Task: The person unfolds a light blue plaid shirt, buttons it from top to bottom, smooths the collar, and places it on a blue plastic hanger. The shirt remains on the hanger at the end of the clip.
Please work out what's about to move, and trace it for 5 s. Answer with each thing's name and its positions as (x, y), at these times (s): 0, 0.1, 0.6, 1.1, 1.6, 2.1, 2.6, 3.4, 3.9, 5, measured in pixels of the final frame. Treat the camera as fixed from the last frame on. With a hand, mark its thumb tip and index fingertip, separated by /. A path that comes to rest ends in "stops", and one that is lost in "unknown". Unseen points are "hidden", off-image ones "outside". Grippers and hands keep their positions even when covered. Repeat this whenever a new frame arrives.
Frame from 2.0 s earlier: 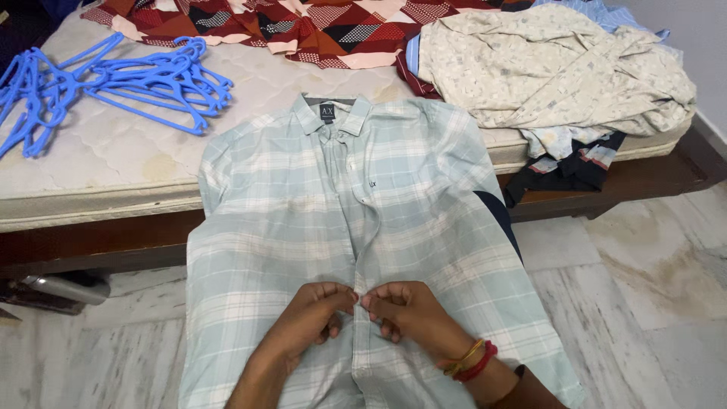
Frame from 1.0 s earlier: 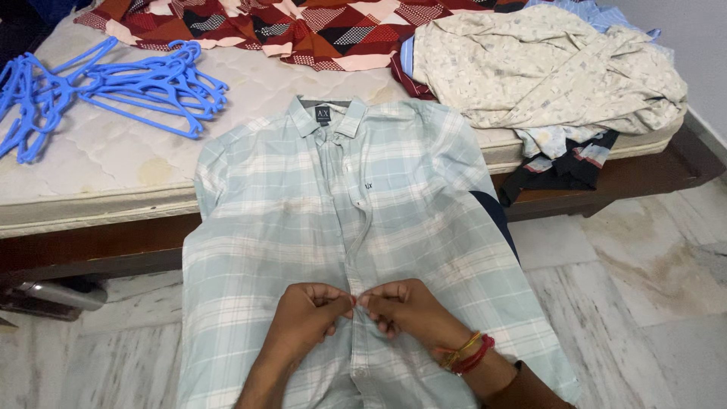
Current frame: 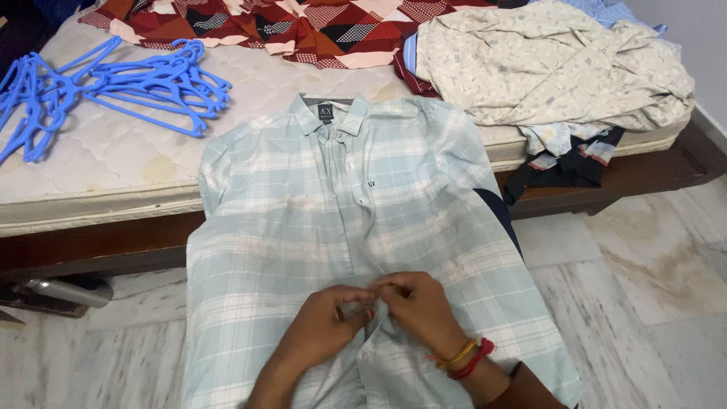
left hand: (365, 314)/(372, 301) (365, 315)/(368, 301) (351, 310)/(345, 323) (364, 387)/(353, 384) (358, 361)/(360, 365) (360, 346)/(357, 356) (359, 350)/(356, 356) (355, 337)/(357, 346) (366, 331)/(370, 350) (391, 348)/(358, 377)
right hand: (381, 290)/(373, 285) (386, 289)/(381, 289) (390, 295)/(393, 266) (375, 386)/(383, 386) (374, 368)/(374, 377) (372, 351)/(380, 365) (372, 356)/(375, 369) (365, 344)/(361, 332) (368, 323)/(394, 344) (483, 269)/(480, 256)

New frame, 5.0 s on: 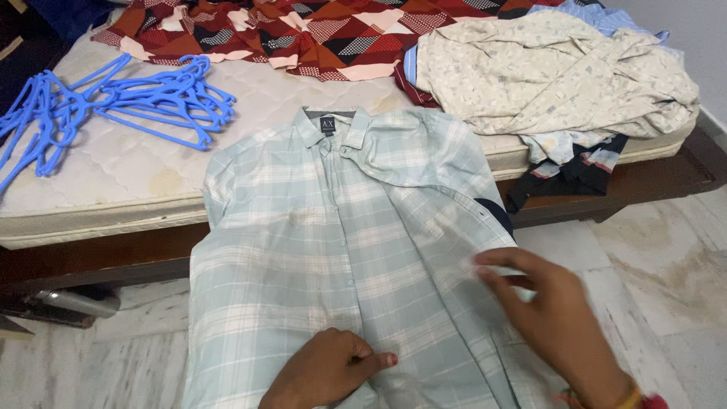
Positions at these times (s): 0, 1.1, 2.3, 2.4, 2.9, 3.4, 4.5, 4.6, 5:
light blue plaid shirt: (361, 261) (360, 256) (349, 212) (349, 212) (342, 191) (343, 181) (338, 170) stops
left hand: (394, 358)/(361, 387) (149, 350)/(132, 351) (331, 220)/(331, 187) (330, 212)/(329, 181) (336, 204)/(336, 184) (342, 187)/(322, 159) (258, 150)/(252, 125) (261, 148)/(255, 127) (280, 147)/(273, 132)
right hand: (486, 278)/(482, 265) (435, 287)/(434, 281) (359, 218)/(357, 203) (357, 206)/(355, 190) (344, 190)/(340, 181) (341, 179)/(366, 147) (395, 149)/(416, 141) (389, 150)/(414, 148) (396, 147)/(405, 160)

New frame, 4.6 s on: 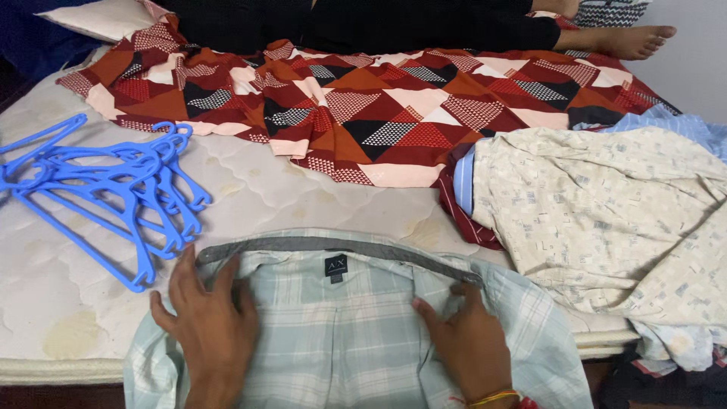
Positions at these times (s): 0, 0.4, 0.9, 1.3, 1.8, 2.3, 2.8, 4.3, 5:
blue plastic hanger: (116, 187) (116, 187) (116, 187) (116, 187) (116, 187) (116, 187) (116, 187) (88, 214) (145, 267)
left hand: (240, 292)/(236, 261) (268, 293)/(261, 269) (285, 293)/(260, 259) (292, 294)/(272, 276) (317, 304)/(277, 254) (297, 293)/(267, 258) (191, 284)/(187, 261) (47, 326)/(95, 305) (55, 313)/(85, 292)
right hand: (420, 305)/(453, 300) (429, 301)/(441, 321) (445, 287)/(471, 265) (448, 282)/(460, 285) (402, 302)/(442, 258) (397, 301)/(421, 268) (376, 340)/(388, 312) (171, 268)/(169, 272) (349, 295)/(325, 309)

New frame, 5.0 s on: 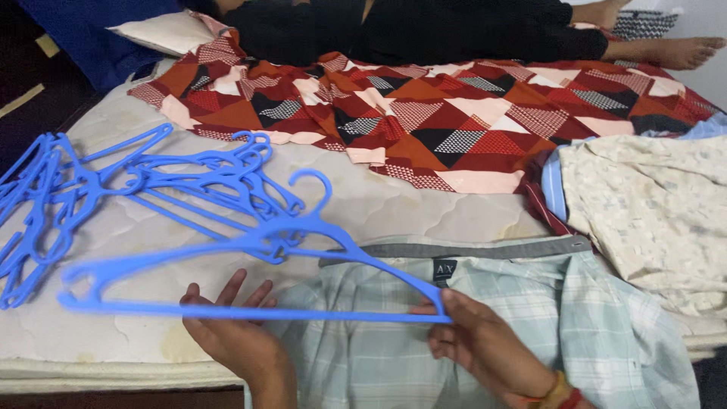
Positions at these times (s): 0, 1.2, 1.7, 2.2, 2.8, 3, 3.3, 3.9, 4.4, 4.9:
blue plastic hanger: (267, 261) (462, 271) (463, 272) (462, 253) (503, 241) stops
left hand: (187, 304)/(192, 286) (332, 282)/(315, 268) (285, 269)/(279, 264) (371, 290)/(372, 285) (433, 318)/(422, 311) (434, 322)/(417, 319) (434, 322)/(422, 323) (436, 319)/(428, 310) (435, 320)/(426, 320) (437, 320)/(430, 326)
right hand: (448, 292)/(418, 305) (507, 290)/(543, 274) (449, 331)/(471, 269) (465, 305)/(469, 276) (546, 259)/(577, 243) (551, 258)/(576, 256) (550, 260)/(563, 260) (478, 311)/(485, 314) (438, 314)/(449, 326) (433, 315)/(442, 318)

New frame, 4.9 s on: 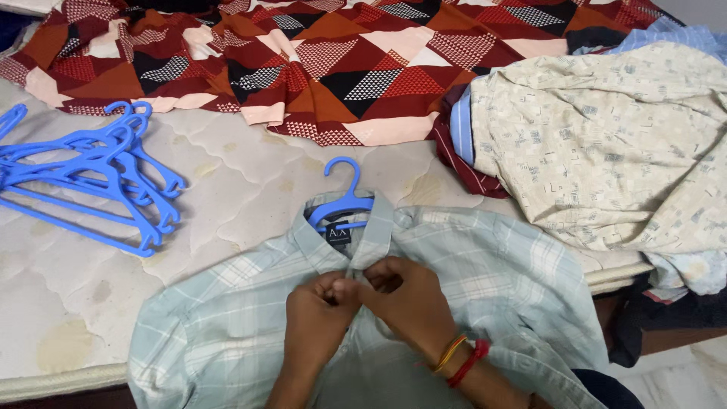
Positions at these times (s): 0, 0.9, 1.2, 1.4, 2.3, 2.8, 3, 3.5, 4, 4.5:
light blue plaid shirt: (363, 316) (362, 315) (362, 317) (362, 317) (362, 321) (363, 324) (361, 329) stops
left hand: (361, 288)/(357, 294) (348, 276)/(352, 278) (348, 280)/(354, 280) (351, 283)/(354, 280) (344, 279)/(353, 281) (349, 283)/(356, 286) (346, 282)/(354, 285) (342, 278)/(352, 281) stops
right hand: (349, 286)/(365, 286) (370, 284)/(381, 282) (362, 290)/(367, 288) (364, 284)/(369, 279) (360, 285)/(355, 282) (356, 290)/(354, 285) (355, 294)/(353, 280) (357, 284)/(354, 276) stops

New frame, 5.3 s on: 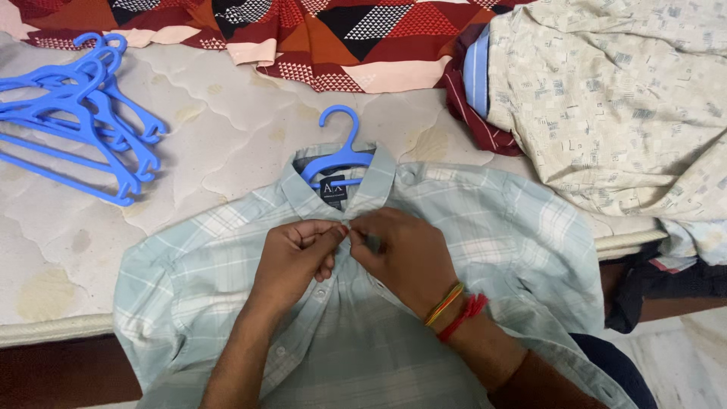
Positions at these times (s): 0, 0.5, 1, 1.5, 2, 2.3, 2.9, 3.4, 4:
light blue plaid shirt: (358, 290) (359, 292) (362, 305) (364, 316) (369, 319) (376, 323) (370, 335) (373, 336) (370, 330)
left hand: (339, 230)/(348, 234) (343, 234)/(343, 233) (333, 246)/(320, 260) (321, 286)/(317, 288) (347, 286)/(352, 289) (353, 285)/(360, 292) (358, 293)/(362, 294) (360, 291)/(355, 297) (354, 300)/(356, 275)
right hand: (353, 243)/(354, 229) (353, 225)/(364, 219) (362, 292)/(394, 272) (385, 267)/(392, 263) (364, 287)/(363, 282) (369, 297)/(369, 290) (374, 290)/(366, 293) (364, 303)/(364, 297) (369, 292)/(369, 297)

